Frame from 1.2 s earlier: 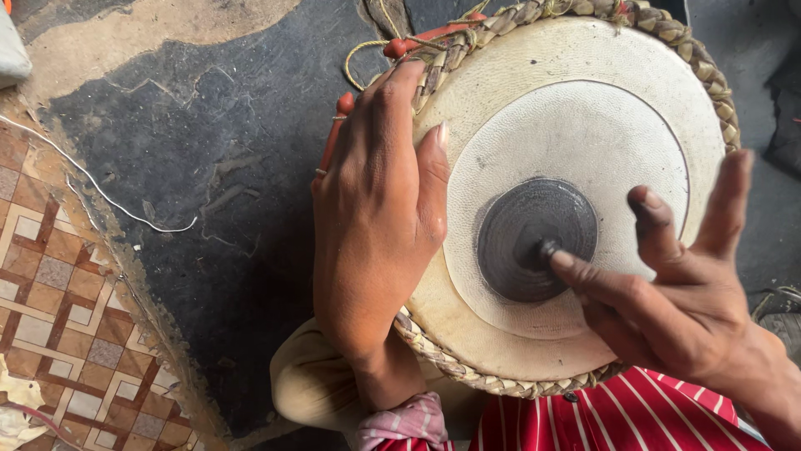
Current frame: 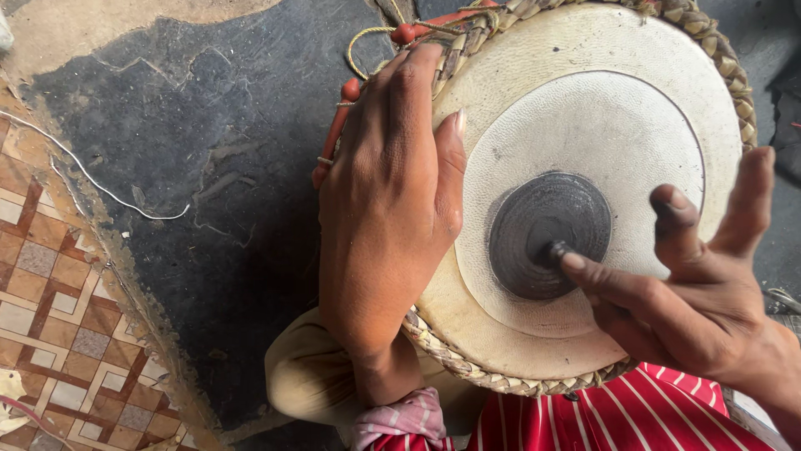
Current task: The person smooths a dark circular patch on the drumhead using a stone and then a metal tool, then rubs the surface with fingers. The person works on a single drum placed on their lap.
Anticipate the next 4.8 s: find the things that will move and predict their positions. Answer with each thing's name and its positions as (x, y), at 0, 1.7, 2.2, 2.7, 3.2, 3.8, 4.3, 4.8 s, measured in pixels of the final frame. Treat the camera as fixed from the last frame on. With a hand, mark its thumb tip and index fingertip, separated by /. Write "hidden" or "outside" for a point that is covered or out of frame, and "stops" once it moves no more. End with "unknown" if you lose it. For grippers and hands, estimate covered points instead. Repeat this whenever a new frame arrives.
left hand: (452, 118)/(424, 58) (455, 115)/(397, 39) (442, 122)/(400, 60) stops
right hand: (603, 270)/(574, 254) (635, 290)/(630, 246) (582, 301)/(559, 272) (597, 294)/(559, 276) (603, 299)/(570, 278) (602, 294)/(576, 273) (591, 281)/(580, 249) (587, 289)/(564, 263)

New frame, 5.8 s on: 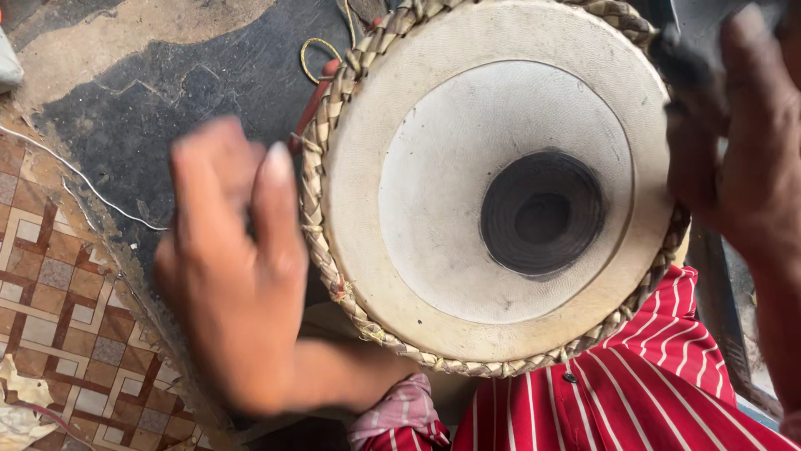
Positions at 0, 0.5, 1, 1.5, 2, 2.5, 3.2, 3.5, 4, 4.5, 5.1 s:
left hand: (282, 148)/(243, 126) (383, 128)/(333, 71) (388, 135)/(338, 67) (384, 134)/(335, 66) (390, 133)/(338, 64) (390, 135)/(338, 66) (390, 137)/(339, 69) (390, 132)/(338, 65) (385, 134)/(338, 68) (380, 130)/(338, 68) (359, 123)/(333, 73)
right hand: (652, 153)/(645, 103) (586, 263)/(554, 234) (586, 268)/(557, 236) (588, 270)/(568, 235) (592, 253)/(572, 218) (587, 248)/(563, 219) (599, 257)/(580, 223) (582, 273)/(552, 246) (582, 268)/(562, 239) (641, 283)/(640, 210) (606, 326)/(604, 228)

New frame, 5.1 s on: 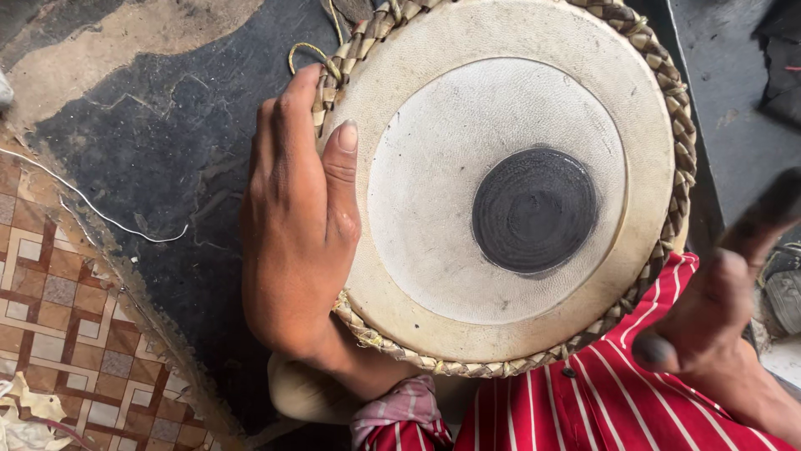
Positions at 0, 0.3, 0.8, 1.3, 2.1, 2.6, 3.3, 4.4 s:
tabla drum with black patch and braided rim: (497, 180) (495, 181) (480, 186) (502, 189) (501, 188) (500, 188) (501, 188) (516, 186)
left hand: (342, 126)/(313, 76) (338, 129)/(308, 75) (281, 189)/(266, 158) (376, 144)/(321, 72) (378, 137)/(326, 68) (377, 135)/(326, 68) (372, 133)/(327, 69) (394, 129)/(336, 58)
right hand: (606, 316)/(600, 216) (603, 322)/(660, 243) (663, 197)/(700, 130) (610, 240)/(574, 214) (614, 229)/(575, 200) (622, 219)/(581, 194) (608, 213)/(563, 193) (595, 212)/(564, 174)

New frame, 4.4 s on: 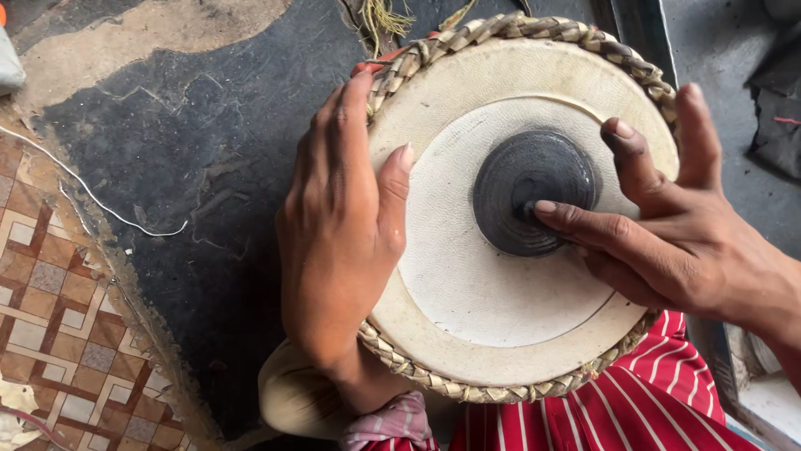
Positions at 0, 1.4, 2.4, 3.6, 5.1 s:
tabla drum with black patch and braided rim: (516, 210) (518, 211) (396, 213) (531, 194) (531, 194)
thin curved metal scraper blade: hidden hidden outside (636, 242) (713, 223)
left hand: (403, 147)/(354, 76) (388, 144)/(354, 77) (315, 143)/(282, 78) (701, 349)/(690, 353) (696, 319)/(683, 307)
right hand: (589, 242)/(562, 203) (702, 232)/(748, 201) outside (786, 355)/(726, 301) (757, 319)/(739, 246)

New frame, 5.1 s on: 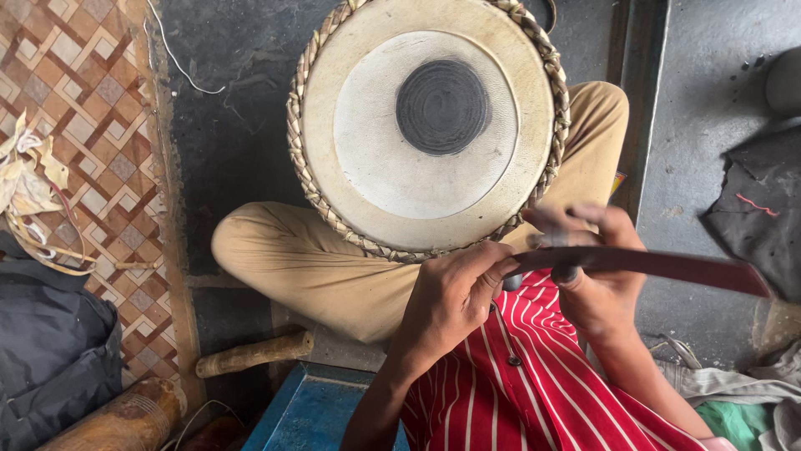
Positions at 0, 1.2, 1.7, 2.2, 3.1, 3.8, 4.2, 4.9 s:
thin curved metal scraper blade: (632, 261) (571, 200) (399, 195) (409, 164) (477, 98) (471, 128) (478, 131) (476, 96)
left hand: (514, 261)/(512, 253) (452, 251)/(455, 222) (347, 259)/(342, 243) (335, 233)/(329, 215) (392, 106)/(398, 84) (389, 141)/(399, 116) (401, 161)/(406, 132) (395, 140)/(407, 102)
right hand: (552, 273)/(576, 228) (679, 232)/(688, 217) (734, 223)/(747, 217) (736, 203)/(781, 190) (537, 129)/(539, 103) (538, 153)/(534, 126) (544, 141)/(535, 119) (545, 120)/(542, 99)

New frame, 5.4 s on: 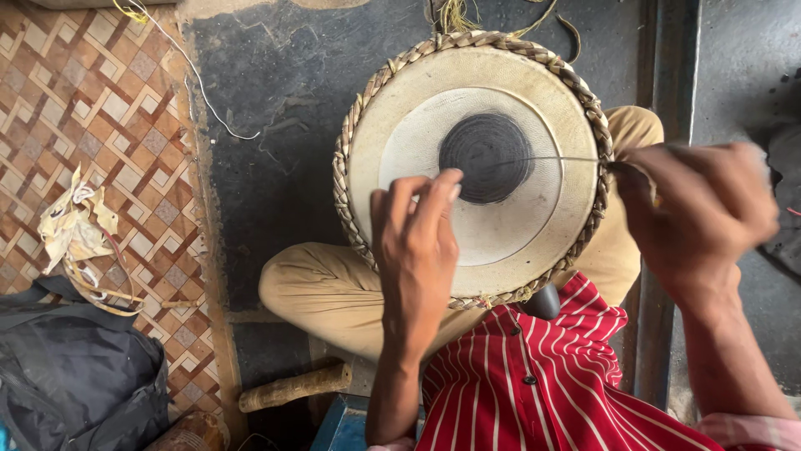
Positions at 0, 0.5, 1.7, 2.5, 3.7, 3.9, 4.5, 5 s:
thin curved metal scraper blade: (532, 159) (708, 150) (319, 121) (293, 106) stops
left hand: (454, 198)/(457, 176) (543, 231)/(552, 214) (314, 125)/(315, 115) (431, 111)/(400, 42) stops
right hand: (605, 173)/(629, 158) (575, 213)/(680, 155) unknown

